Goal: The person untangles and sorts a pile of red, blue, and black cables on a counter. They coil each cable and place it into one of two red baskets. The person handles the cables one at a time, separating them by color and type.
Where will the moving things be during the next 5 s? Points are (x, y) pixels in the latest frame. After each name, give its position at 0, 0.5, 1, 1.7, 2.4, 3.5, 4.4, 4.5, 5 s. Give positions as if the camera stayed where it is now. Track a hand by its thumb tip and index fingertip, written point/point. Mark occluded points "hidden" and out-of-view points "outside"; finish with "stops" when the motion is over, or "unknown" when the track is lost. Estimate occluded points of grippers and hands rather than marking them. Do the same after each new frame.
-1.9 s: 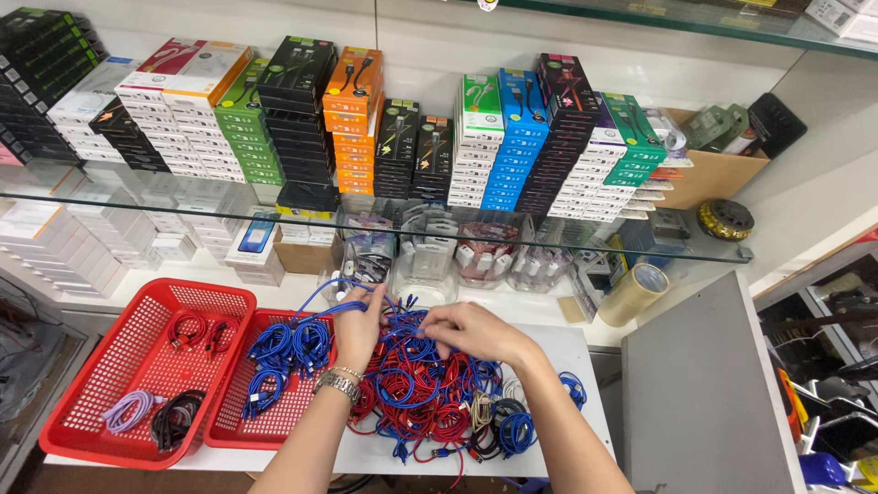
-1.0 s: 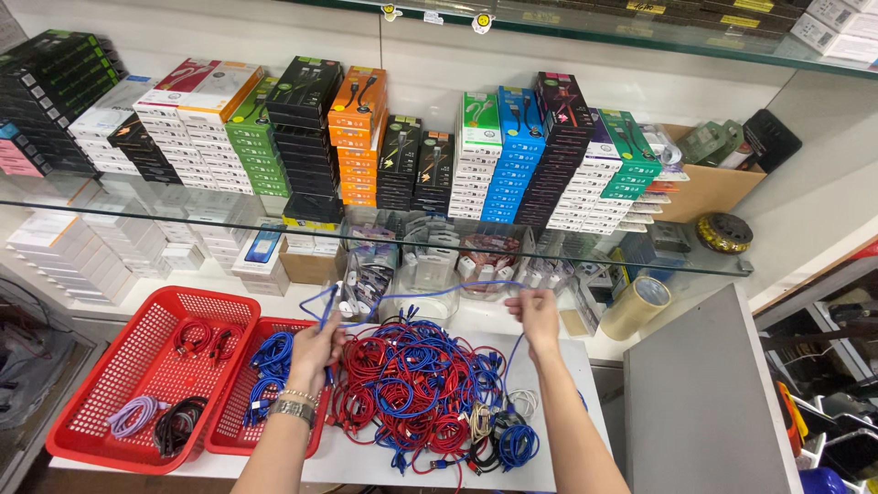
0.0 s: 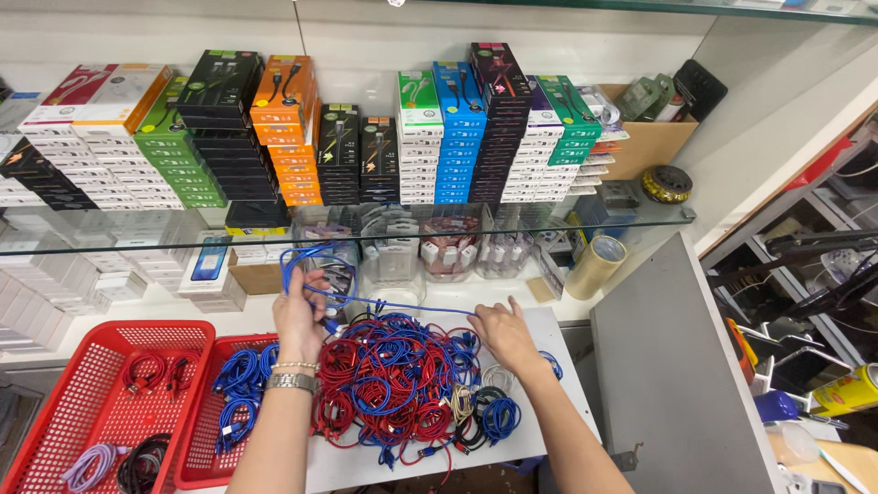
blue braided charging cable: (329, 281) (351, 295) (269, 318) (306, 319) (301, 345) (356, 319) (357, 295) (352, 297) (320, 296)
left hand: (296, 269)/(319, 275) (335, 292)/(355, 294) (237, 313)/(270, 305) (285, 318)/(307, 310) (289, 335)/(306, 332) (385, 306)/(398, 303) (392, 297)/(406, 297) (389, 285)/(403, 286) (337, 281)/(356, 281)
right hand: (471, 319)/(481, 320) (508, 332)/(510, 302) (429, 321)/(419, 328) (374, 335)/(371, 336) (438, 314)/(434, 327) (436, 339)/(431, 340) (410, 296)/(405, 303) (402, 306)/(399, 312) (481, 314)/(484, 319)

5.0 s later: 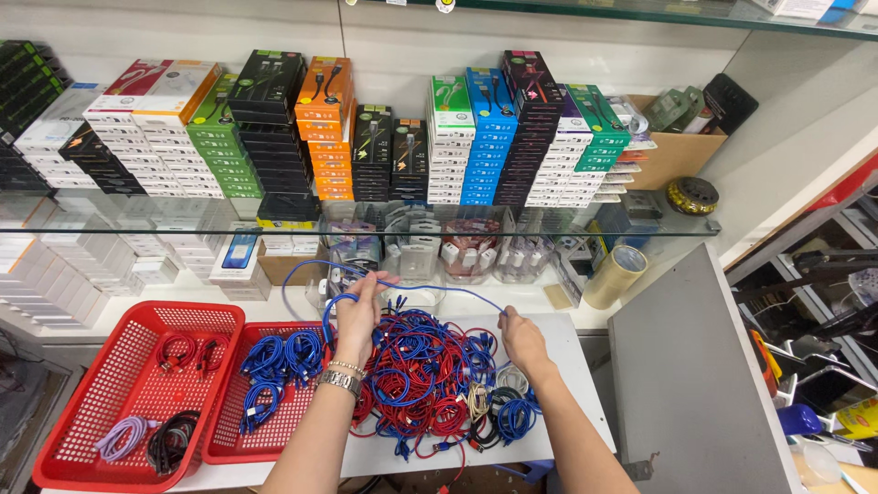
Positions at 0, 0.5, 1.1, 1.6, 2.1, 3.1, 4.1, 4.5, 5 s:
blue braided charging cable: (351, 288) (406, 314) (340, 312) (333, 324) (396, 310) (369, 309) (373, 292) (362, 270) (422, 319)
left hand: (371, 274)/(388, 276) (409, 310)/(402, 345) (328, 308)/(336, 333) (298, 286)/(312, 282) (382, 312)/(393, 329) (374, 319)/(362, 317) (348, 271)/(352, 281) (340, 247)/(348, 243) (411, 302)/(422, 331)
right hand: (505, 318)/(507, 323) (488, 334)/(506, 305) (422, 290)/(421, 303) (383, 377)/(384, 391) (437, 266)/(436, 270) (469, 276)/(474, 278) (470, 310)/(465, 321) (434, 376)/(434, 381) (489, 285)/(483, 292)

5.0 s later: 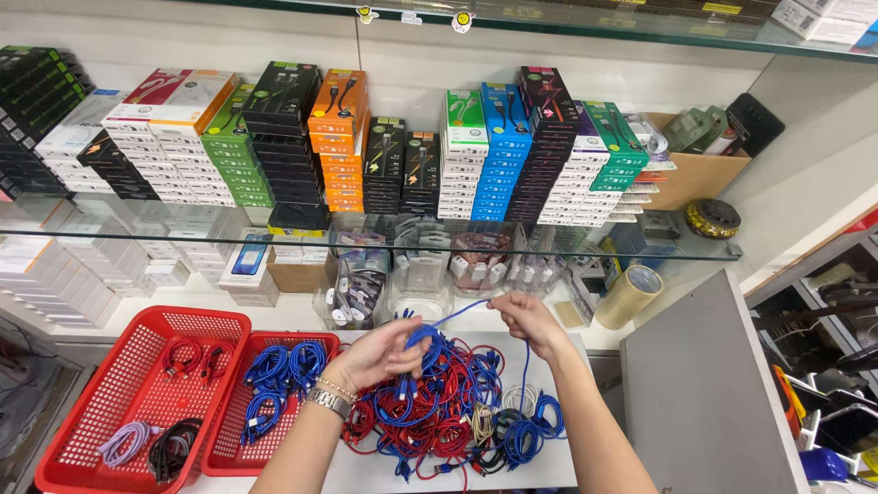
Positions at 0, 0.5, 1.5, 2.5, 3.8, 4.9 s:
blue braided charging cable: (427, 335) (397, 319) (420, 336) (437, 331) (412, 310) (318, 377)
left hand: (416, 319)/(426, 348) (410, 324)/(401, 328) (411, 325)/(421, 342) (420, 329)/(429, 323) (404, 314)/(404, 318) (293, 387)/(290, 382)
right hand: (496, 302)/(490, 309) (445, 359)/(436, 371) (451, 315)/(445, 315) (471, 319)/(461, 315) (417, 342)/(422, 337) (338, 373)/(342, 381)

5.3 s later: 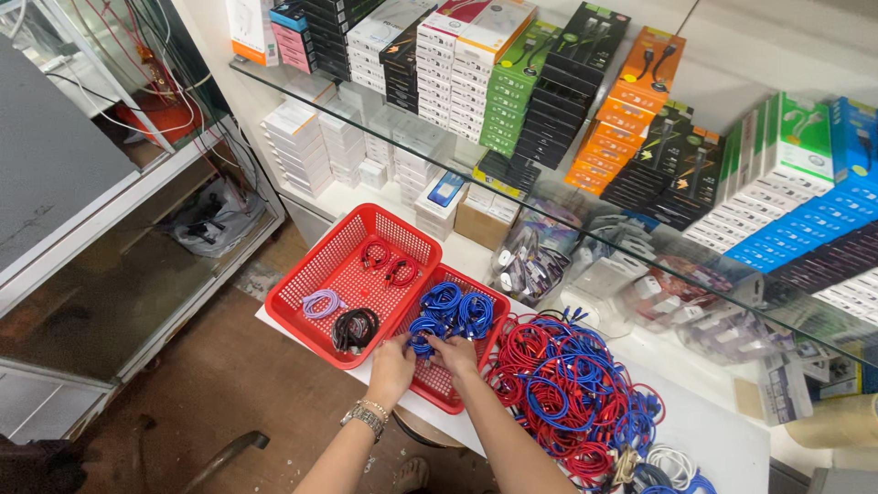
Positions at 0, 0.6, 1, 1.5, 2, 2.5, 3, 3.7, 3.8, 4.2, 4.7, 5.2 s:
blue braided charging cable: (546, 398) (546, 398) (546, 398) (546, 398) (579, 399) (611, 383) (615, 372) (608, 347) (651, 337) (772, 392) (624, 361) (710, 343)
left hand: (409, 348)/(409, 335) (413, 337)/(415, 330) (508, 332)/(510, 330) (615, 376)/(622, 378) (559, 359)/(563, 372) (599, 372)/(600, 377) (573, 349)/(578, 366) (549, 318)/(552, 339) (539, 316)/(538, 336) (524, 304)/(517, 319) (596, 359)/(602, 362) (559, 378)/(563, 378)
right hand: (430, 336)/(434, 344) (424, 333)/(432, 335) (508, 327)/(515, 320) (634, 409)/(630, 398) (617, 394)/(612, 403) (645, 378)/(642, 377) (637, 369)/(626, 357) (626, 372)/(617, 367) (675, 371)/(662, 366) outside/(875, 417) (623, 360)/(622, 356) (715, 335)/(731, 339)

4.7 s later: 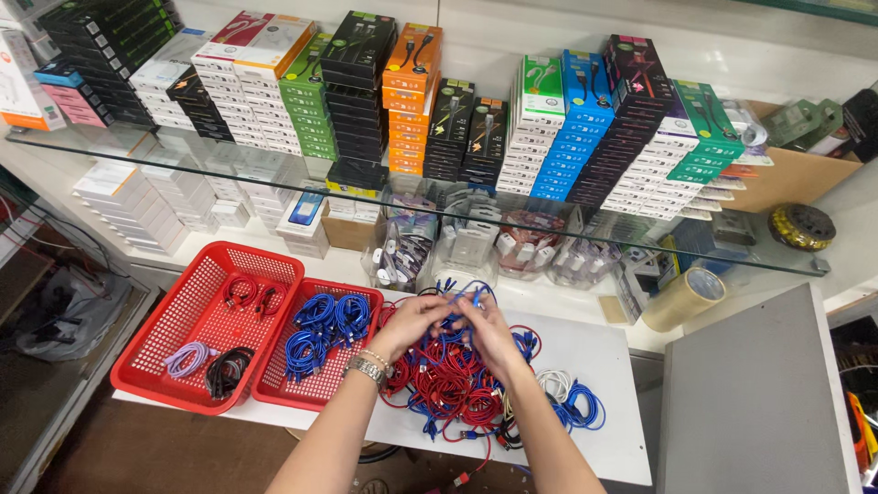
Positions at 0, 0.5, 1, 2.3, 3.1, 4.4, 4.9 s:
blue braided charging cable: (466, 302) (519, 262) (535, 288) (481, 286) (450, 279) (443, 314) (398, 259)
left hand: (447, 310)/(455, 311) (425, 338)/(430, 337) (430, 355)/(433, 341) (441, 303)/(433, 309) (401, 265)/(411, 273) (437, 290)/(443, 299) (382, 284)/(392, 282)
right hand: (464, 301)/(467, 299) (516, 254)/(529, 254) (535, 268)/(523, 265) (479, 314)/(476, 307) (497, 294)/(484, 290) (440, 294)/(438, 308) (452, 268)/(443, 277)

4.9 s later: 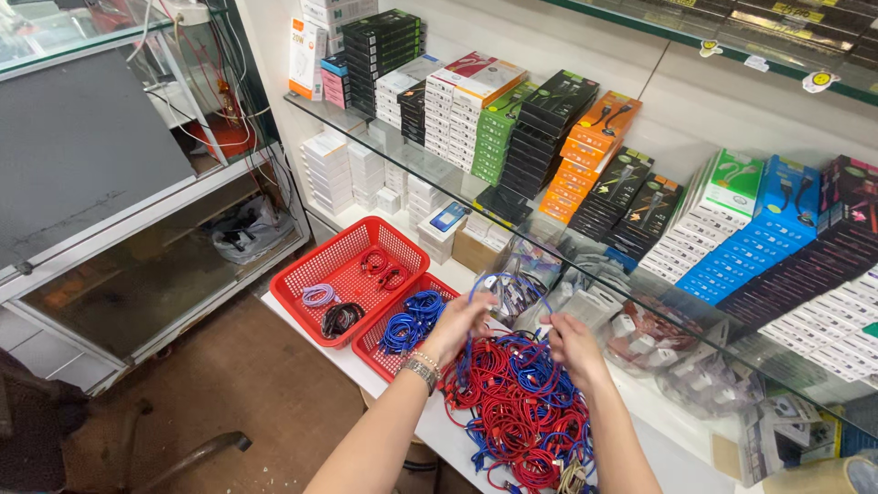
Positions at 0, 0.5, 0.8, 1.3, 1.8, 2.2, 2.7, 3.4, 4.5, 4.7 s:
blue braided charging cable: (505, 288) (465, 296) (484, 301) (537, 324) (613, 355) (590, 370) (599, 413) (622, 353) (576, 324) (546, 334)
left hand: (487, 301)/(495, 304) (482, 283)/(492, 297) (495, 284)/(507, 298) (521, 348)/(527, 342) (515, 367)/(508, 384) (573, 397)/(595, 386) (604, 425)/(608, 415) (560, 303)/(551, 341) (520, 313)/(520, 332) (525, 321)/(528, 339)
right hand: (554, 318)/(541, 322) (511, 360)/(504, 335) (500, 349)/(504, 334) (551, 314)/(537, 318) (684, 346)/(662, 337) (625, 370)/(605, 366) (635, 427)/(618, 432) (693, 452)/(703, 443) (640, 359)/(642, 346) (567, 360)/(567, 352)

